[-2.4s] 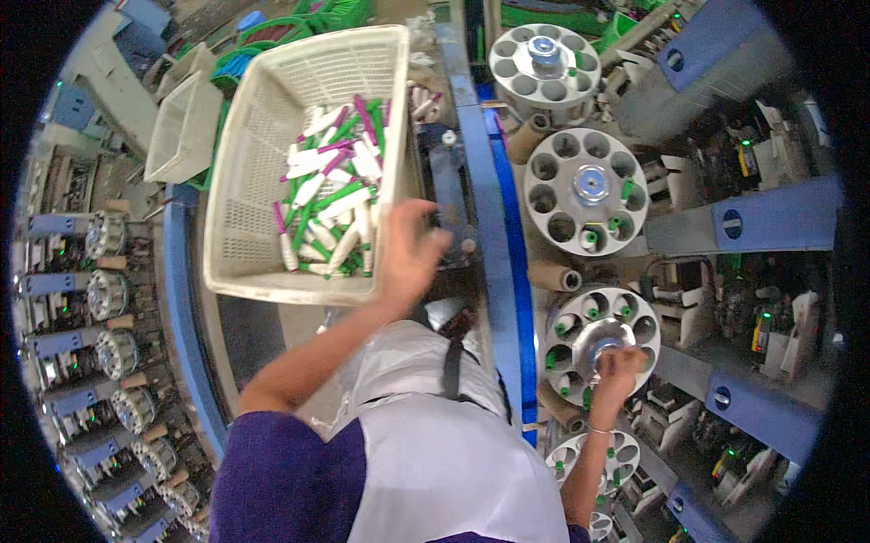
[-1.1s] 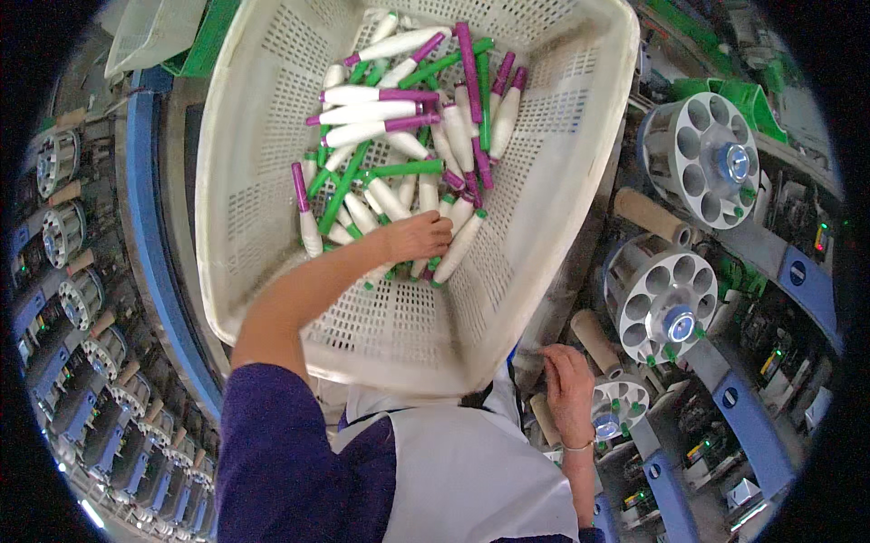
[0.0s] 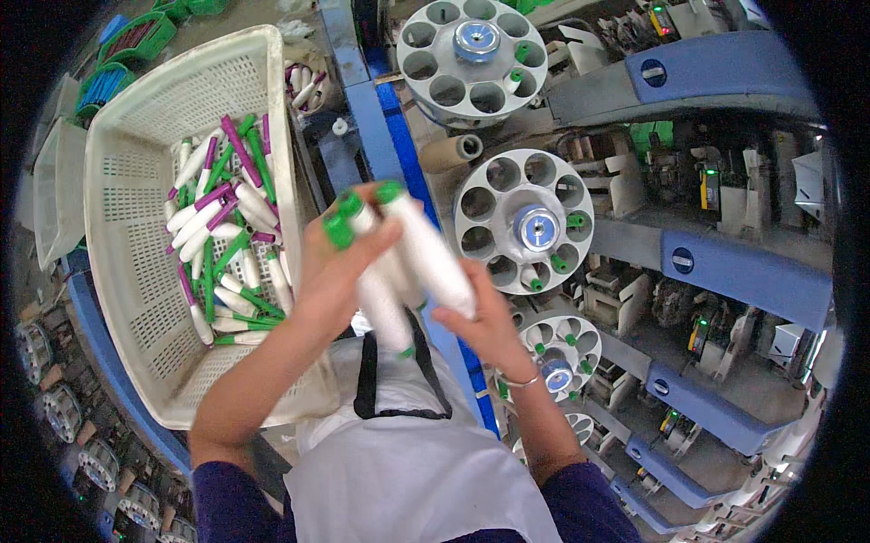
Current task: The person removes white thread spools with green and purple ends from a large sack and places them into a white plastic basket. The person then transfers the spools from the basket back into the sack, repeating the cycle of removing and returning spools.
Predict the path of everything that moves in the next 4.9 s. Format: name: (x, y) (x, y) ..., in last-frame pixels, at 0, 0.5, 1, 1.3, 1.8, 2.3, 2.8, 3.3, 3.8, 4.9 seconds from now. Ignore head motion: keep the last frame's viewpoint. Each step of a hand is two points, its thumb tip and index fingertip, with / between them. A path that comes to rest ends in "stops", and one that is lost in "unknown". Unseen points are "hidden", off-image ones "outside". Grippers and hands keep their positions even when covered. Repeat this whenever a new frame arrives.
white thread spool with green tube: (430, 251) (524, 278) (459, 327) (501, 295) (530, 278) stops
white thread spool with green tube: (372, 288) (485, 244) (474, 245) (474, 245) (474, 245) (474, 245) (475, 241) (487, 240) stops
white thread spool with green tube: (385, 248) (495, 221) (481, 208) stops
left hand: (398, 220)/(391, 195) (521, 242)/(503, 210) (362, 278)/(362, 302) (423, 282)/(431, 259) (449, 295)/(452, 289) (448, 276)/(455, 250) (466, 261)/(468, 254) (483, 218)/(481, 212) (536, 274)/(541, 274) (468, 293)/(475, 269)
right hand: (428, 313)/(449, 260) (536, 292)/(506, 286) (465, 338)/(467, 312) (484, 288)/(491, 274) (578, 282)/(558, 291) (658, 284)/(640, 288) (700, 309)/(683, 302) (527, 308)/(521, 305) (655, 277)/(599, 230) (554, 244)/(552, 226)

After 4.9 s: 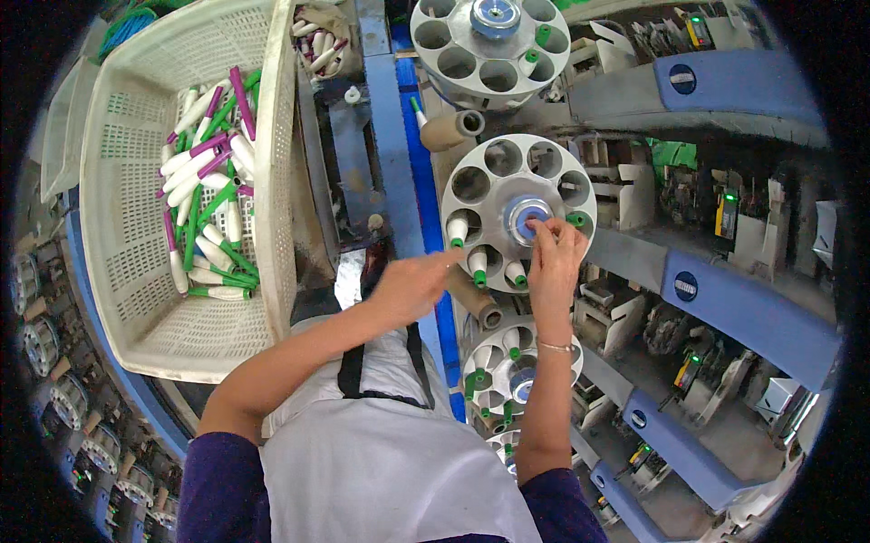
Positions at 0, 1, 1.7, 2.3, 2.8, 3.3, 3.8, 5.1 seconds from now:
white thread spool with green tube: (477, 266) (421, 267) (483, 358) (495, 277) (476, 264) stops
white thread spool with green tube: hidden hidden hidden hidden hidden (243, 267) (243, 267) (301, 236)
left hand: (446, 279)/(457, 255) (345, 210)/(392, 222) (486, 157)/(484, 180) (444, 261)/(445, 250) (444, 250)/(455, 213) (520, 303)/(517, 296) (494, 338)/(496, 333) (304, 236)/(296, 217)
right hand: (548, 243)/(548, 222) (436, 299)/(424, 288) (480, 371)/(469, 356) (502, 297)/(518, 281) (521, 312)/(519, 316) (508, 275)/(498, 259) (740, 270)/(728, 255) (487, 273)/(480, 256)

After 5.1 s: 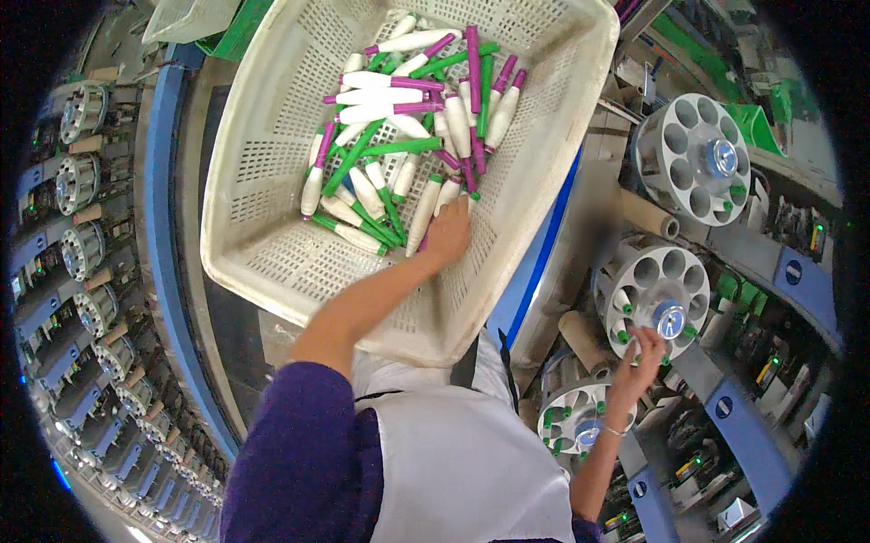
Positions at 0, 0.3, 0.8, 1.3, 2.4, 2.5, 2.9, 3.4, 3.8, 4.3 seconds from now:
white thread spool with green tube: (459, 220) (441, 236) (556, 272) (619, 296) (589, 274) (587, 277) (620, 276) (646, 272) stops
half-wound white spool with green tube: (370, 198) (370, 198) (370, 198) (370, 198) (370, 198) (370, 198) (370, 198) (370, 198) (369, 199) (431, 185)
left hand: (465, 224)/(465, 201) (463, 187)/(457, 191) (533, 146)/(535, 168) (562, 204)/(563, 216) (592, 235)/(574, 228) (593, 235)/(573, 232) (610, 278)/(594, 308) (598, 261)/(582, 287) (365, 184)/(358, 180) (438, 212)/(439, 190)
right hand: (631, 345)/(636, 331) (562, 298)/(557, 286) (538, 275)/(551, 244) (640, 286)/(616, 278) (586, 288)/(604, 255) (577, 291)/(594, 259) (618, 286)/(623, 264) (664, 303)/(666, 302) (671, 334)/(676, 325) (631, 333)/(645, 312)

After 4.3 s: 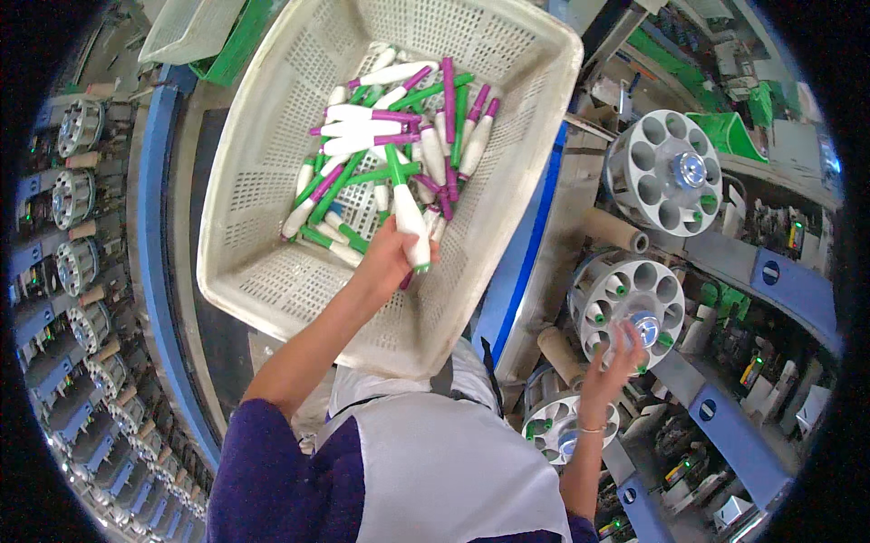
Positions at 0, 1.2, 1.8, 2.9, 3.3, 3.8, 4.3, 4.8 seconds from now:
half-wound white spool with green tube: (408, 213) (622, 326) (614, 317) (641, 286) (641, 286) (641, 286) (641, 286) hidden
half-wound white spool with green tube: (339, 259) (339, 259) (339, 259) (339, 259) (339, 261) (444, 239) (576, 293) (648, 315)
left hand: (415, 238)/(416, 218) (333, 214)/(346, 199) (581, 339)/(592, 316) (371, 208)/(378, 198) (354, 261)/(356, 259) (408, 192)/(422, 196) (439, 277)/(439, 275) (408, 288)/(408, 293)
right hand: (602, 344)/(615, 324) (679, 347)/(672, 326) (665, 296)/(642, 275) (646, 333)/(650, 331) (630, 336)/(639, 322) (478, 316)/(497, 273) (635, 304)/(619, 284) (674, 309)/(666, 291)

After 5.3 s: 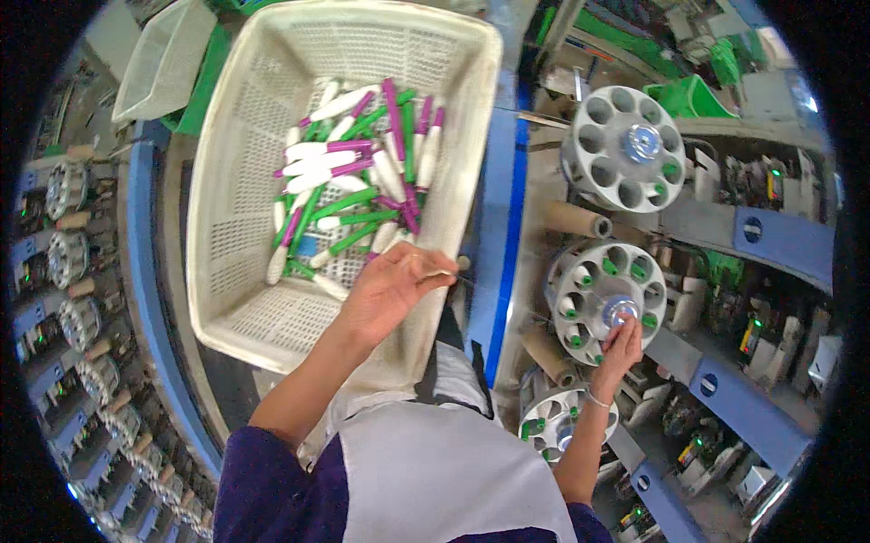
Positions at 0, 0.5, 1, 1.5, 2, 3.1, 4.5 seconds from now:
white thread spool with green tube: (377, 265) (377, 265) (379, 267) (380, 260) (422, 262) (557, 307) (523, 341)
left hand: (407, 263)/(422, 261) (298, 243)/(297, 236) (393, 259)/(388, 248) (386, 255)/(379, 237) (460, 260)/(449, 225) (379, 253)/(388, 236) (336, 238)/(313, 209)
right hand: (629, 320)/(620, 316) (627, 319)/(634, 310) (563, 329)/(566, 306) (510, 318)/(501, 301) (473, 259)/(467, 237) (619, 275)/(597, 262) (575, 299)/(563, 305)

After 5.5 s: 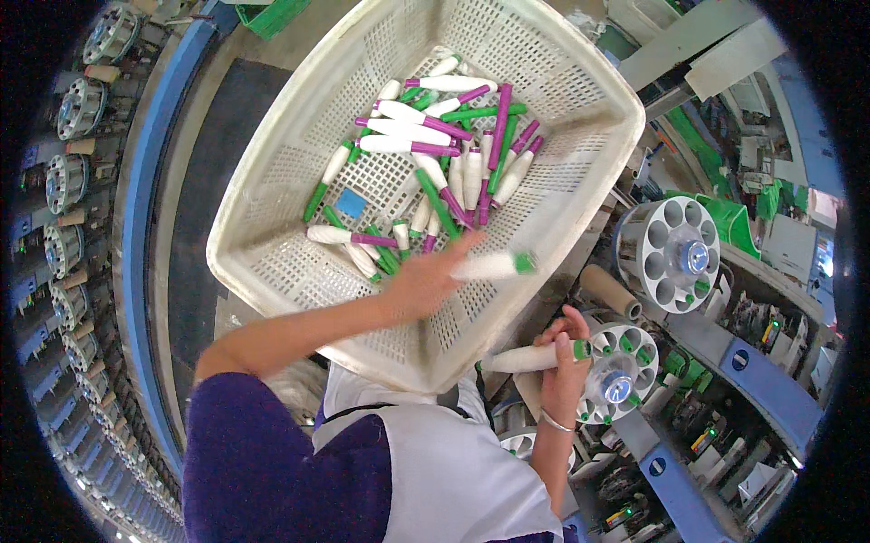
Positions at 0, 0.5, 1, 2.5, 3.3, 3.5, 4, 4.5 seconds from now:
white thread spool with green tube: (533, 357) (534, 358) (578, 371) (609, 346) (644, 279) (656, 266) stops
half-wound white spool with green tube: (478, 267) (543, 322) (590, 338) (619, 324) (650, 305) (681, 296) (664, 292) (664, 292)
left hand: (458, 277)/(472, 237) (525, 317)/(550, 289) (492, 301)/(494, 296) (564, 293)/(588, 251) (663, 299)/(655, 287) (673, 310)/(671, 283) (558, 271)/(556, 288) (352, 186)/(356, 175)
right hand: (560, 333)/(568, 312) (574, 327)/(582, 308) (651, 365)/(646, 345) (677, 331)/(670, 317) (661, 317)/(642, 282) (674, 312)/(660, 275) (611, 363)/(617, 353) (737, 273)/(737, 269)

